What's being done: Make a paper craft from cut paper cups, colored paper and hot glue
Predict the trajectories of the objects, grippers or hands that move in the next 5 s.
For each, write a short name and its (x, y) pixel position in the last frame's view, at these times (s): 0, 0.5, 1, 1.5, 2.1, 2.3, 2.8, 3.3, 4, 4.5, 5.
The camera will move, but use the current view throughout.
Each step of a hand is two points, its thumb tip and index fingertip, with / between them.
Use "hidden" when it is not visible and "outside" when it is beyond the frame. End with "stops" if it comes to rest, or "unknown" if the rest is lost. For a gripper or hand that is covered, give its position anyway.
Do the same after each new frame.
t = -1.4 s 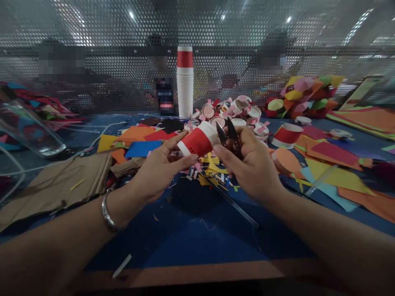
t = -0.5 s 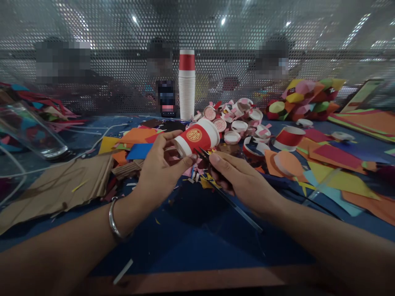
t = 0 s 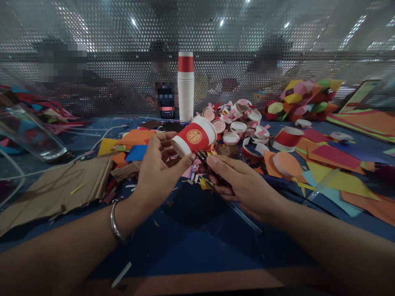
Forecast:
red and white paper cup: (195, 137) (197, 139) (204, 142) (207, 141) (207, 139) (207, 141) (207, 137) (208, 141) (208, 139) (201, 136) (209, 142)
left hand: (197, 156)/(178, 137) (198, 158)/(182, 140) (208, 165)/(187, 146) (207, 158)/(187, 146) (207, 159)/(190, 145) (207, 161)/(191, 146) (198, 144)/(189, 142) (200, 152)/(192, 145) (206, 155)/(191, 140) (200, 150)/(184, 137) (207, 163)/(194, 145)
right hand: (203, 156)/(208, 174) (202, 157)/(214, 176) (204, 153)/(208, 172) (206, 152)/(209, 171) (206, 153)/(213, 173) stops

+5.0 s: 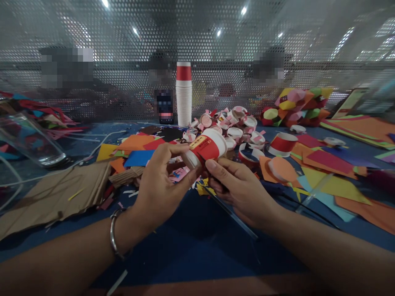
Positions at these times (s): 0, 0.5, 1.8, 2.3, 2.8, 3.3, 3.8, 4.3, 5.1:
left hand: (203, 170)/(191, 152) (200, 159)/(198, 147) (201, 160)/(187, 143) (202, 164)/(188, 152) (203, 166)/(187, 152) unknown

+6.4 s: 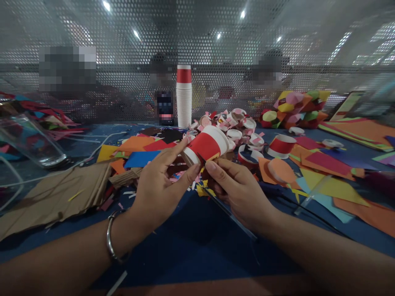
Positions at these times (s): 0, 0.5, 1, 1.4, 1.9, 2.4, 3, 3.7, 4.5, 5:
left hand: (200, 167)/(190, 138) (199, 154)/(202, 148) (200, 160)/(197, 145) (202, 161)/(192, 139) (201, 167)/(190, 141) (195, 154)/(188, 144) (200, 161)/(191, 145) (202, 165)/(189, 147) (199, 161)/(187, 152) (201, 163)/(188, 151)

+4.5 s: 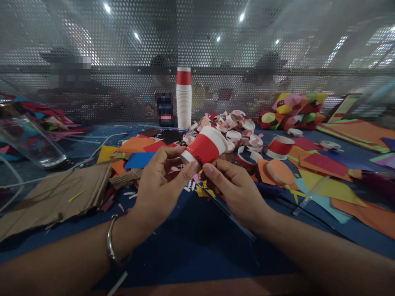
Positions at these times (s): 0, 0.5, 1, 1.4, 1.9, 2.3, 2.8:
left hand: (199, 162)/(187, 153) (201, 164)/(188, 152) (200, 166)/(187, 152) (202, 164)/(186, 151) (202, 165)/(186, 151) (203, 168)/(186, 154) (204, 168)/(187, 156)

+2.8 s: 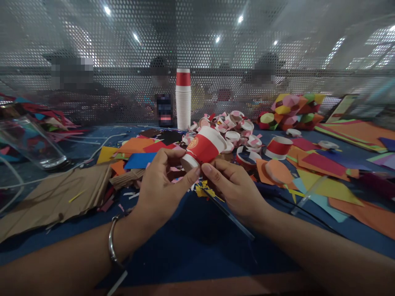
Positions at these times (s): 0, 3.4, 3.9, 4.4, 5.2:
red and white paper cup: (204, 148) hidden (271, 137) stops
paper cup base: hidden (188, 174) (191, 174) (190, 170) (189, 165)
small dark scissors: hidden hidden hidden (249, 131) (205, 169)
left hand: (203, 168)/(186, 156) (196, 173)/(195, 161) (200, 183)/(196, 162) (195, 168)/(190, 157) (205, 177)/(179, 151)

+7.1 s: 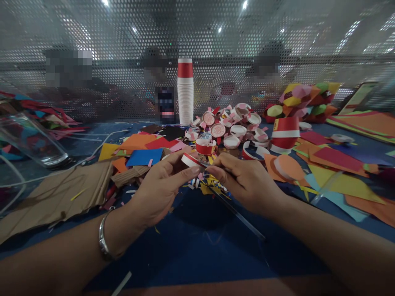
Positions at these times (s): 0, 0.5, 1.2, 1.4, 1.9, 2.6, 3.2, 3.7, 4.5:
left hand: (206, 167)/(207, 159) (209, 169)/(209, 153) (203, 165)/(205, 160) (206, 166)/(209, 159) (207, 168)/(209, 157) (203, 164)/(203, 156) (206, 166)/(204, 153) (204, 165)/(197, 151) (205, 168)/(198, 156)

